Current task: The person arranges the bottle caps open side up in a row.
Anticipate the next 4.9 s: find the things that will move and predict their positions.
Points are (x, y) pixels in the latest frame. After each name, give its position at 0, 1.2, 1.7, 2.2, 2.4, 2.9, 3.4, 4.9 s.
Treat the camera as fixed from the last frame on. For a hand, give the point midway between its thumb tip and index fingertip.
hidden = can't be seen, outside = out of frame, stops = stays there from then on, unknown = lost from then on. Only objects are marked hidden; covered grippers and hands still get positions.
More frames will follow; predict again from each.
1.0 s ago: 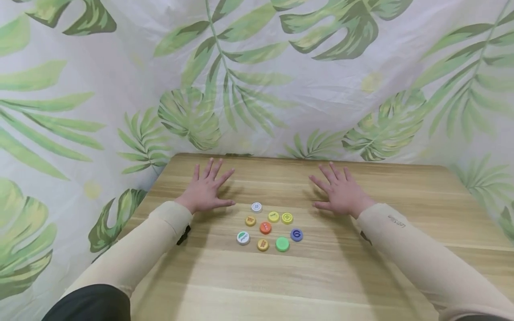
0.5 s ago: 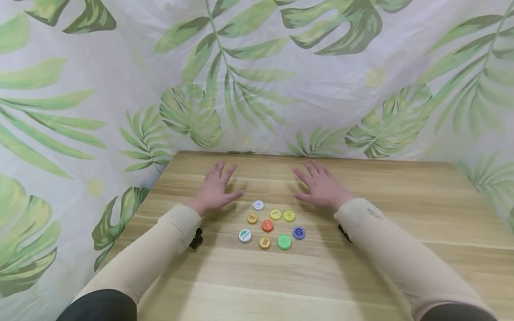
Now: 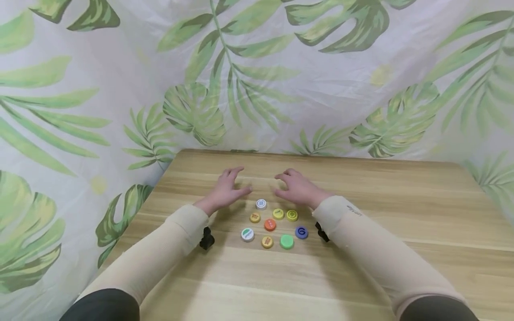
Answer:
small white bottle cap: (261, 203) (266, 198) (262, 193) (260, 190) (258, 188) stops
left hand: (238, 177) (256, 196) (251, 192) (250, 188) (248, 185) (244, 180) (244, 181) (246, 194)
right hand: (266, 183) (260, 201) (255, 195) (252, 192) (252, 188) (248, 182) (250, 182) (263, 195)

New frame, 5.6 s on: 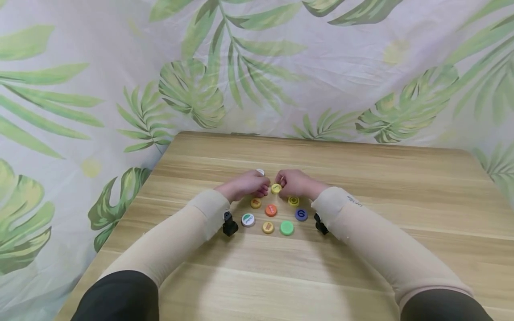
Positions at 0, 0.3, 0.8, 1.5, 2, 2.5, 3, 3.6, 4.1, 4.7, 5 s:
yellow bottle cap: (276, 188) (278, 187) (277, 181) (273, 171) (276, 173) (274, 173) stops
gold bottle cap: (255, 202) (255, 202) (255, 202) (255, 202) (255, 202) (255, 202) (255, 202) (255, 202) (255, 202) (260, 196) (266, 190)
left hand: (259, 185) (265, 184) (266, 177) (260, 166) (266, 166) (251, 159) (241, 169) (247, 171) (246, 177) (251, 193) (254, 190)
right hand: (270, 190) (272, 188) (272, 181) (268, 170) (271, 172) (269, 172) (267, 174) (266, 172) (267, 175) (266, 179) (263, 187)

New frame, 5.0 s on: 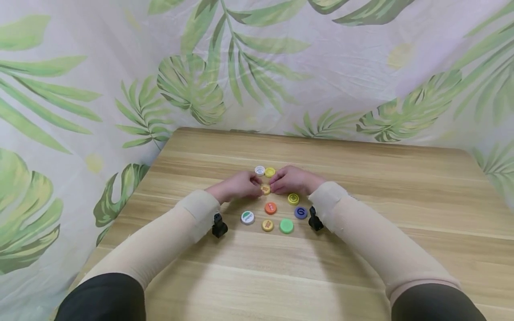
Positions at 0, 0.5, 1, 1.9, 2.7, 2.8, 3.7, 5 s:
gold bottle cap: (265, 189) (267, 188) (269, 174) (283, 168) (284, 174) stops
yellow bottle cap with ring logo: (293, 198) (293, 198) (293, 198) (293, 198) (293, 198) (293, 198) (293, 198) (291, 187)
left hand: (253, 189) (257, 190) (258, 171) (272, 162) (271, 165) (268, 163) (268, 186) (277, 185)
right hand: (262, 186) (261, 190) (261, 175) (278, 165) (278, 171) (278, 171) (277, 179) (285, 188)

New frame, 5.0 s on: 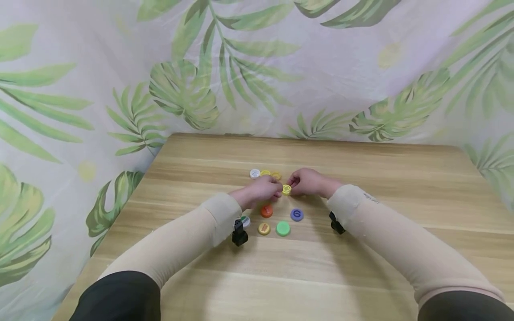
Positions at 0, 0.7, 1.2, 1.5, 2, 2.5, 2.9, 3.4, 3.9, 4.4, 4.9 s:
yellow bottle cap with ring logo: (286, 189) (286, 190) (285, 187) (283, 180) (283, 174) (285, 171) (288, 171) (290, 176) (291, 178) (289, 177) (287, 177)
left hand: (272, 187) (272, 185) (271, 184) (271, 177) (269, 168) (272, 165) (274, 161) (279, 166) (281, 170) (273, 166) (262, 171)
right hand: (280, 190) (281, 193) (279, 189) (277, 182) (277, 173) (280, 168) (282, 167) (283, 172) stops

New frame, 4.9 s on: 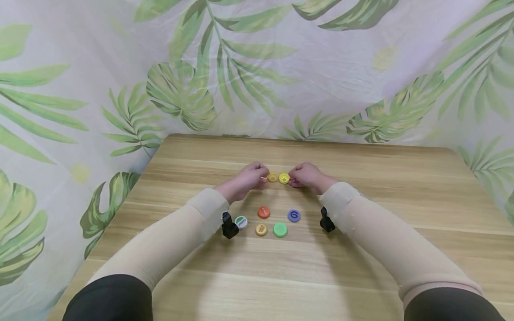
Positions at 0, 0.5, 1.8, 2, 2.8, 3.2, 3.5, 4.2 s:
red-orange bottle cap: (263, 212) (263, 212) (261, 203) (263, 199) (270, 182) (275, 171) (281, 166) (288, 167)
left hand: (259, 172) (252, 180) (250, 196) (253, 196) (258, 176) (261, 165) (267, 161) (274, 162)
right hand: (278, 175) (280, 179) (255, 206) (256, 203) (264, 180) (269, 166) (275, 161) (284, 159)

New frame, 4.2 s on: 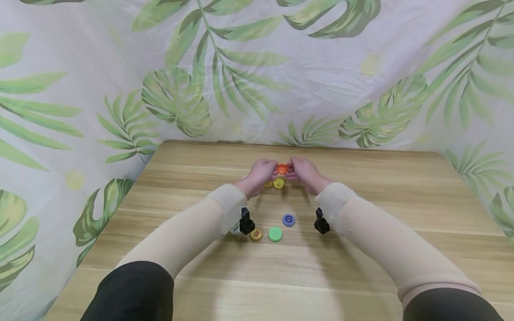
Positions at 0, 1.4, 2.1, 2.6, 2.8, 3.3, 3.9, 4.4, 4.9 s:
red-orange bottle cap: (283, 169) (292, 183) stops
white bottle cap with green logo: (235, 228) (235, 228) (235, 228) (235, 228) (235, 228) (241, 222) (259, 199) (263, 198) (266, 183)
left hand: (269, 165) (280, 177) (270, 172) (246, 179) (228, 187) (228, 213) (245, 197) (250, 196) (256, 183)
right hand: (279, 162) (286, 177) (283, 179) (286, 174) (277, 177) (262, 189) (258, 200) (257, 201) (260, 184)

